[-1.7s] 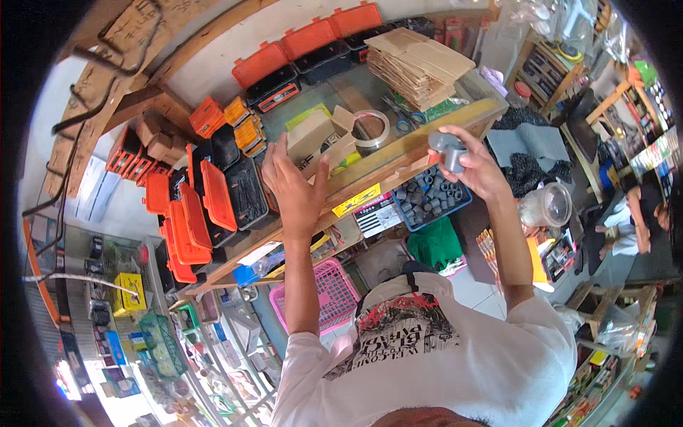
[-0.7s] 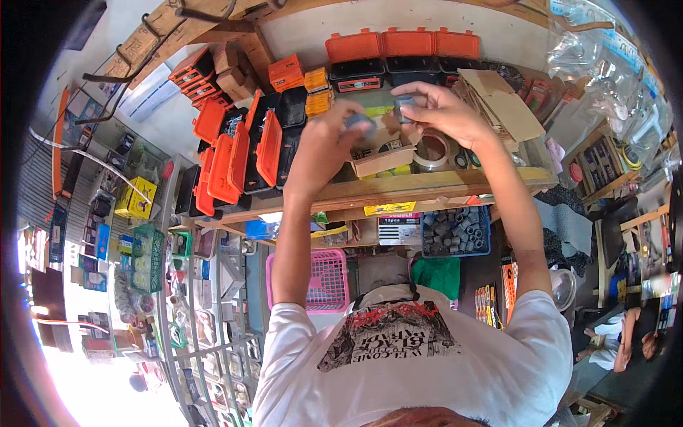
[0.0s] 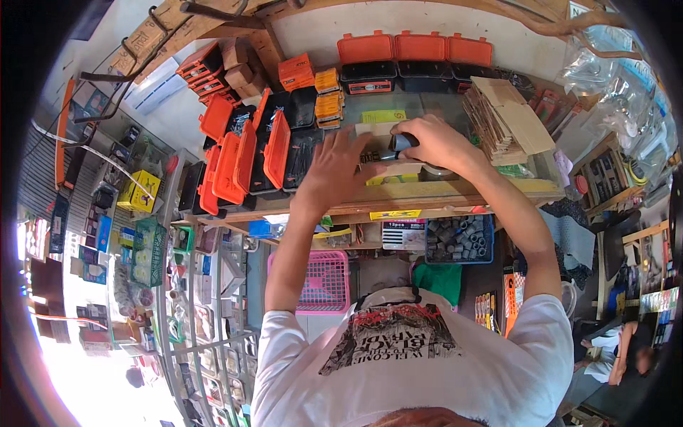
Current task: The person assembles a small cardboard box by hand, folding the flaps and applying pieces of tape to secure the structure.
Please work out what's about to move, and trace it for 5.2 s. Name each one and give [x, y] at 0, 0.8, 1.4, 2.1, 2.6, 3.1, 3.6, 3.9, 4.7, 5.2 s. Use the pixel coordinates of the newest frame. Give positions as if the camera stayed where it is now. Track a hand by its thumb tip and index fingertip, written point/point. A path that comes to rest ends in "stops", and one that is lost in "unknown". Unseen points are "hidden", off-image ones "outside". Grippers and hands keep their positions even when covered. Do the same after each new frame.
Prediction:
small cardboard box: [386, 152] [390, 149] [385, 153] [390, 156] [395, 157] [403, 156] [401, 156] [398, 156] [390, 144] [381, 144]
left hand: [379, 170]/[369, 137] [383, 172]/[355, 138] [372, 156]/[350, 133] [382, 169]/[375, 147] [384, 171]/[371, 142] [398, 170]/[387, 131] [395, 160]/[390, 133] [396, 163]/[397, 141] [391, 155]/[381, 123] [364, 138]/[361, 129]
right hand: [407, 154]/[398, 135] [412, 172]/[425, 130] [407, 146]/[409, 122] [404, 165]/[403, 145] [457, 149]/[458, 123] [527, 185]/[522, 180] [428, 161]/[429, 146] [417, 162]/[422, 147] [412, 133]/[405, 130] [405, 135]/[399, 128]

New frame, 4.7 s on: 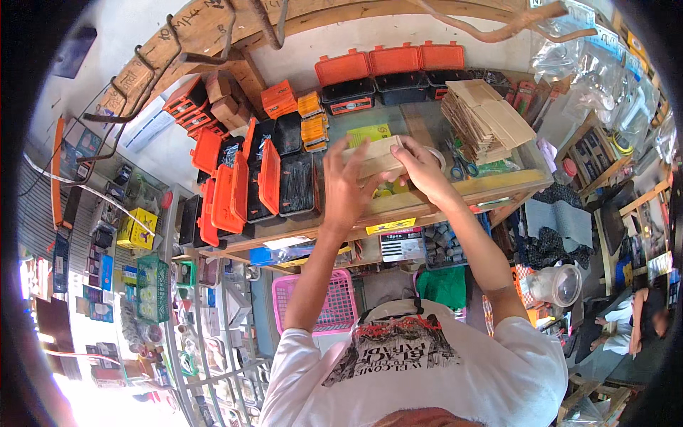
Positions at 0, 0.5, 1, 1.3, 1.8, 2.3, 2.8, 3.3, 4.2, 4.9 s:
small cardboard box: [376, 159] [368, 160] [371, 168] stops
roll of clear tape: [431, 161] [431, 161] [431, 161] [419, 164] [426, 163] [409, 193] [408, 228] [410, 241] [411, 270] [372, 270]
left hand: [378, 169]/[365, 140] [351, 157]/[347, 148] [356, 161]/[343, 154] [354, 159]/[334, 148] [378, 183]/[366, 156] [391, 199]/[387, 166] [389, 240]/[412, 217] [396, 249]/[413, 233] [401, 279]/[421, 272] [357, 252]/[343, 249]
right hand: [396, 146]/[389, 144] [390, 148]/[383, 143] [392, 156]/[394, 155] [413, 157]/[420, 149] [444, 186]/[442, 180] [456, 224]/[441, 216] [450, 244]/[438, 236] [432, 263]/[427, 245] [433, 301]/[419, 257] [413, 308]/[409, 276]

